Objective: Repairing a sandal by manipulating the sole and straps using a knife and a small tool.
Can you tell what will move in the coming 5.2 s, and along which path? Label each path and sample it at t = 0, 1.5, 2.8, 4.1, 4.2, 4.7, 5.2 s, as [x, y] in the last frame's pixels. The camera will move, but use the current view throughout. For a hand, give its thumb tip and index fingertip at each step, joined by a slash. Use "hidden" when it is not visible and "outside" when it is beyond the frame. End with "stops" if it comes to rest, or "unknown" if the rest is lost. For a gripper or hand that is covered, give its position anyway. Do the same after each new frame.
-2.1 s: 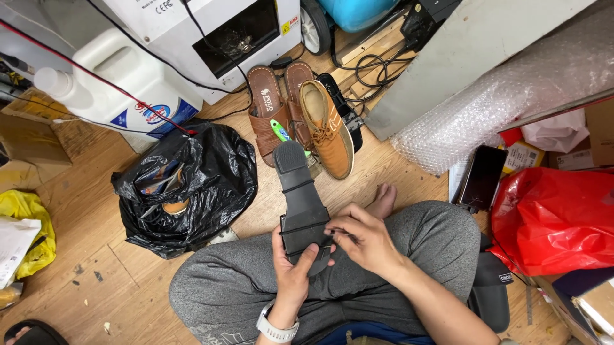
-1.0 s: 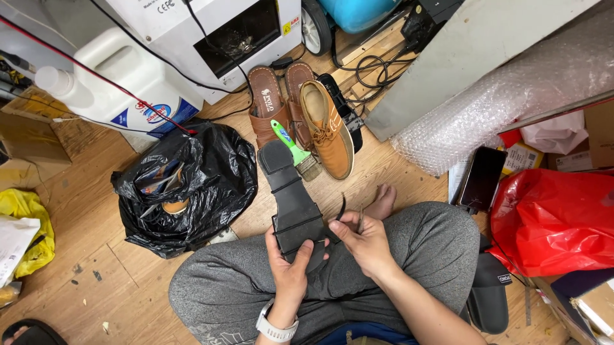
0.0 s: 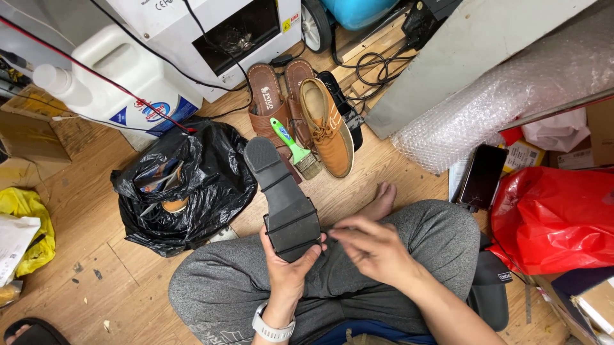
small metal snips: hidden [326, 268] [329, 243] [327, 243] [326, 241] [340, 218] [326, 234]
left hand: [319, 250]/[281, 218] [315, 242]/[285, 230] [313, 243]/[291, 227] [314, 244]/[293, 227] [315, 244]/[294, 227] [304, 240]/[288, 223] [304, 241]/[285, 228]
right hand: [348, 242]/[331, 234] [332, 254]/[326, 242] [339, 247]/[342, 247] [337, 250]/[340, 252] [339, 245]/[342, 244] [352, 224]/[351, 220] [337, 242]/[338, 242]

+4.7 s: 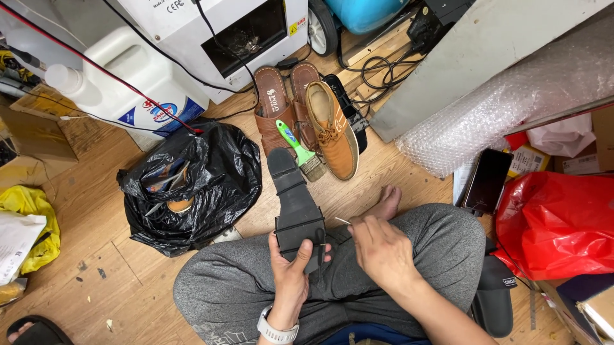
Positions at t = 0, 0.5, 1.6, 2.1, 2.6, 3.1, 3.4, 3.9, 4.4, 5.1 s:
black-soled sandal: [297, 209] [290, 208] [286, 208] [286, 207] [288, 206] [291, 206] [294, 207] [298, 208] [291, 206] [285, 205]
small metal snips: [344, 221] [331, 237] [332, 231] [335, 227] [338, 221] [343, 217] [351, 217] [339, 213] [343, 236] [343, 235]
right hand: [356, 227]/[355, 223] [342, 245]/[343, 246] [344, 238]/[342, 235] [348, 234]/[347, 232] [350, 228]/[349, 224] [362, 220]/[354, 208] [352, 222]/[362, 228] [329, 229]/[328, 224] [334, 242]/[336, 236] [338, 255]/[328, 247]

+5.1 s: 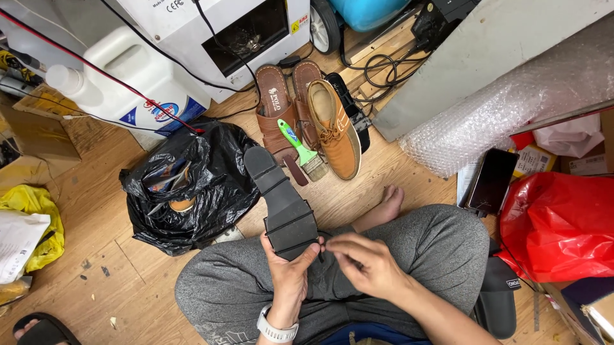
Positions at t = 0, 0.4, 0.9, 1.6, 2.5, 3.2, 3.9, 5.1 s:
black-soled sandal: [285, 205] [287, 206] [293, 198] [277, 207] [274, 149] [267, 138] [285, 148] [280, 162]
small metal snips: [343, 235] [343, 234] [334, 227] [306, 214] [309, 170] [318, 163] [320, 164] [320, 172]
left hand: [317, 249]/[282, 225] [321, 250]/[286, 227] [320, 252]/[293, 220] [293, 237]/[294, 227] [299, 181]/[289, 173] [297, 170]/[287, 161] [299, 161]/[292, 165] [303, 179]/[301, 181]
right hand: [338, 255]/[328, 247] [328, 238]/[325, 235] [321, 240]/[324, 243] [300, 230]/[303, 234] [299, 180]/[311, 186] [308, 176]/[310, 176] [312, 177]/[312, 174] [312, 182]/[314, 183]

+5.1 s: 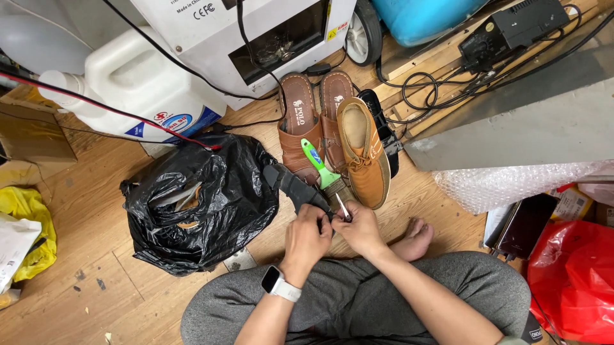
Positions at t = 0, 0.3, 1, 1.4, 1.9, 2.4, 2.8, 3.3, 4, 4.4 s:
small metal snips: [343, 209] [341, 210] [340, 212] [340, 211] [349, 212] [348, 212] [346, 214] [355, 225] [340, 226] [338, 226]
left hand: [326, 219]/[323, 219] [320, 221]/[324, 223] [325, 213]/[325, 213] [321, 212]/[317, 215] [317, 208]/[313, 211] [320, 217]/[319, 214] [311, 214]/[317, 212] [307, 217]/[302, 205] [305, 221]/[290, 205] [306, 222]/[292, 206]
right hand: [334, 219]/[336, 220] [334, 222]/[337, 221] [330, 222]/[333, 208] [325, 223]/[329, 207] [325, 223]/[332, 204] [327, 226]/[333, 206] [328, 227]/[333, 207] [329, 241]/[331, 218] [359, 234]/[343, 216] [359, 235]/[341, 218]

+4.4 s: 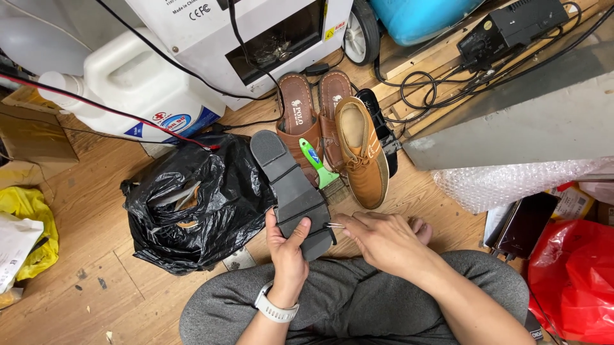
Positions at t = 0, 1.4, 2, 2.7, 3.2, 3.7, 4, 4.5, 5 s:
black-soled sandal: [296, 196] [305, 200] [311, 202] [308, 199] [295, 200] [291, 200] [294, 197] [297, 195] [316, 195]
small metal snips: [337, 225] [346, 230] [353, 220] [361, 209] [367, 222] [365, 218] [352, 216] [351, 218] [346, 217]
left hand: [305, 222]/[291, 206] [311, 225]/[299, 209] [315, 227]/[305, 208] [315, 225]/[302, 209] [300, 216]/[287, 211] [298, 219]/[283, 210] [305, 227]/[288, 209] [309, 224]/[286, 201] [323, 239]/[294, 204]
right hand: [357, 234]/[339, 218] [344, 236]/[330, 217] [373, 207]/[353, 186] [344, 207]/[344, 211] [346, 231]/[345, 230] [344, 223]/[337, 219] [332, 224]/[330, 226] [330, 236]/[324, 218] [337, 231]/[336, 221]

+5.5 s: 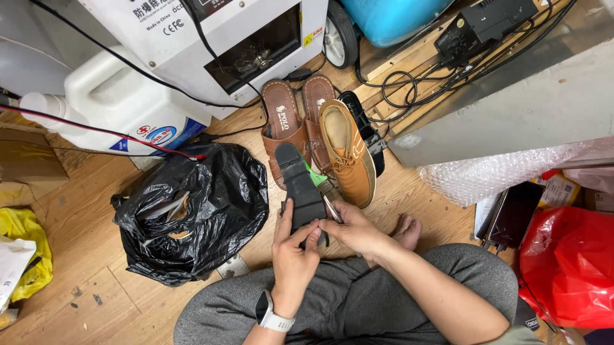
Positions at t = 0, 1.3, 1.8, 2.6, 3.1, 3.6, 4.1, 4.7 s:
black-soled sandal: [303, 196] [295, 206] [295, 206] [296, 204] [295, 203] [291, 201] [296, 204] [294, 199]
small metal snips: [333, 211] [328, 218] [333, 215] [325, 221] [329, 219] [331, 218] [342, 213] [347, 216]
left hand: [319, 233]/[320, 221] [315, 227]/[321, 229] [316, 222]/[317, 224] [308, 222]/[307, 223] [305, 218]/[305, 218] [300, 212]/[296, 218] [285, 218]/[266, 219] [298, 225]/[284, 201]
right hand: [322, 225]/[317, 219] [322, 226]/[325, 223] [321, 228]/[319, 221] [320, 237]/[321, 229] [316, 234]/[320, 226] [310, 234]/[316, 226] [319, 227]/[322, 219] [355, 217]/[347, 214]

